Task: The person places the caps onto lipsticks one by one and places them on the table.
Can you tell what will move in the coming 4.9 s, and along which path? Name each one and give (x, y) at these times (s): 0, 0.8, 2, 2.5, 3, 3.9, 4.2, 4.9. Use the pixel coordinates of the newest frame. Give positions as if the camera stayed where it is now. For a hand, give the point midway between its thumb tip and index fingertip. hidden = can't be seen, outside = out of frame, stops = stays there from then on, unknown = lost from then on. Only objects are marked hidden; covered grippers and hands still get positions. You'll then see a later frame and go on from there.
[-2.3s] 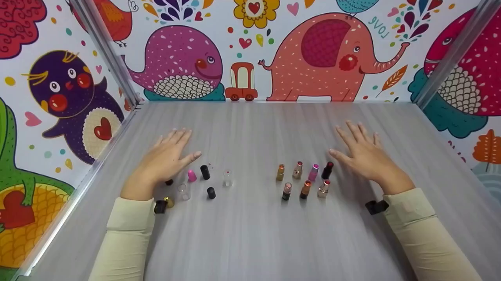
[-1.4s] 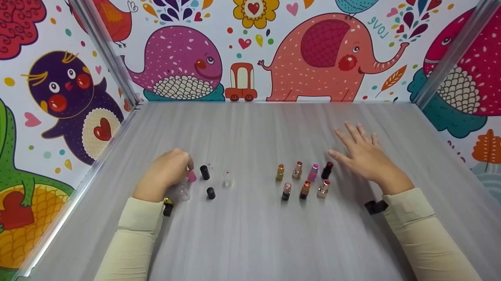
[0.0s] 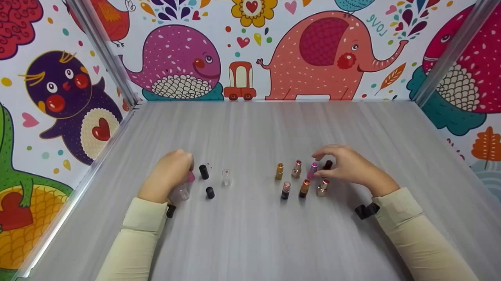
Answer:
pink lipstick cap: (190, 176) (191, 176) (190, 176) (188, 161) (197, 140) (227, 141) (230, 138) (235, 141)
pink lipstick: (312, 172) (313, 171) (317, 171) (317, 171) (317, 171) (317, 170) (318, 170) (326, 151)
left hand: (190, 177) (190, 178) (188, 177) (186, 163) (197, 146) (230, 146) (233, 142) (237, 146)
right hand: (314, 170) (313, 175) (317, 177) (317, 177) (318, 176) (318, 177) (317, 175) (323, 158)

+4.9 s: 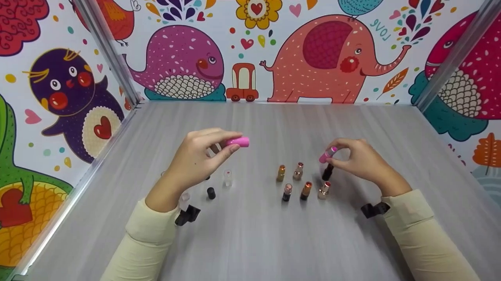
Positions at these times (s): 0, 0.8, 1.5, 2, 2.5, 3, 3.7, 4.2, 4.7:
pink lipstick cap: (239, 142) (245, 143) (248, 145) (251, 146) (253, 147) (256, 149) (258, 151) (260, 154) (261, 155)
pink lipstick: (329, 154) (318, 139) (287, 143) (280, 154) stops
left hand: (241, 147) (246, 148) (248, 150) (251, 151) (254, 152) (256, 154) (258, 156) (260, 159) (262, 161)
right hand: (325, 161) (316, 147) (285, 150) (278, 161) (277, 164) (277, 163) (280, 161) (278, 163) (277, 164)

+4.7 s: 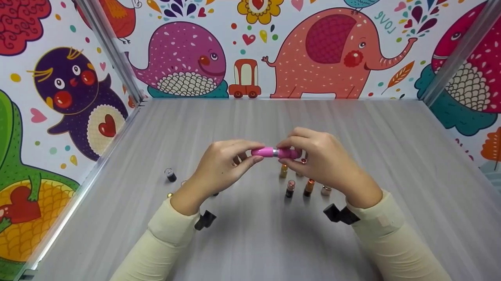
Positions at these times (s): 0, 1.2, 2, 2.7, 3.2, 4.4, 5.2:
pink lipstick cap: (263, 151) (263, 151) (263, 152) (263, 155) (265, 152) (225, 135) (194, 148)
pink lipstick: (285, 153) (281, 151) (281, 151) (280, 155) (282, 152) (237, 140) (198, 155)
left hand: (264, 158) (263, 157) (264, 159) (266, 161) (265, 157) (226, 137) (192, 148)
right hand: (279, 161) (275, 158) (275, 159) (273, 160) (275, 159) (307, 133) unknown

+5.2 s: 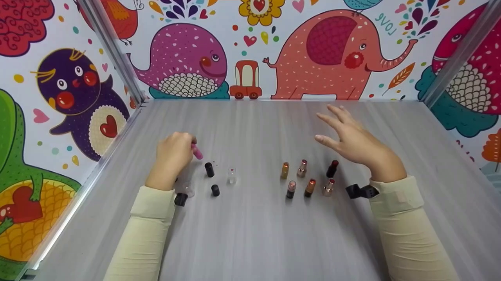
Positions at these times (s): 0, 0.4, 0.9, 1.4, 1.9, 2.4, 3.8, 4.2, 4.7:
left hand: (193, 149) (192, 157) (193, 157) (192, 154) (210, 156) (209, 161) (208, 168) stops

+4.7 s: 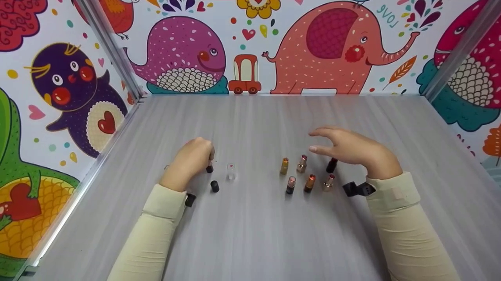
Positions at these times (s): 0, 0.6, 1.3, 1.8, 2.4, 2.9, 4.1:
copper lipstick with black base: (309, 183) (309, 183) (310, 183) (310, 181) (314, 173) (307, 162) (306, 157)
right hand: (309, 148) (305, 187) (311, 189) (312, 186) (313, 182) (310, 174) (306, 167)

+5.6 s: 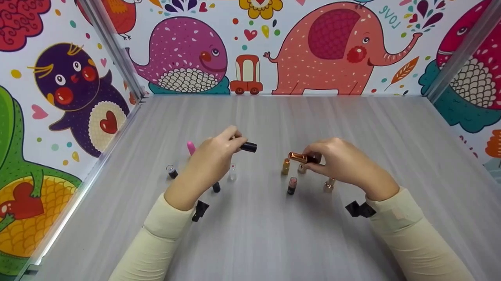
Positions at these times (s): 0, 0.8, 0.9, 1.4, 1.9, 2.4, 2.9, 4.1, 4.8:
black lipstick cap: (247, 147) (257, 154) (258, 155) (266, 160) (272, 165) (277, 168) (277, 169) (272, 159) (273, 157)
copper lipstick with black base: (304, 158) (298, 163) (298, 163) (296, 165) (295, 168) (294, 168) (293, 170) (291, 160) (292, 159)
left hand: (242, 147) (250, 155) (253, 157) (261, 162) (267, 167) (272, 172) (273, 175) (267, 164) (270, 161)
right hand: (303, 168) (298, 174) (298, 174) (296, 175) (293, 176) (290, 177) (287, 178) (286, 168) (287, 162)

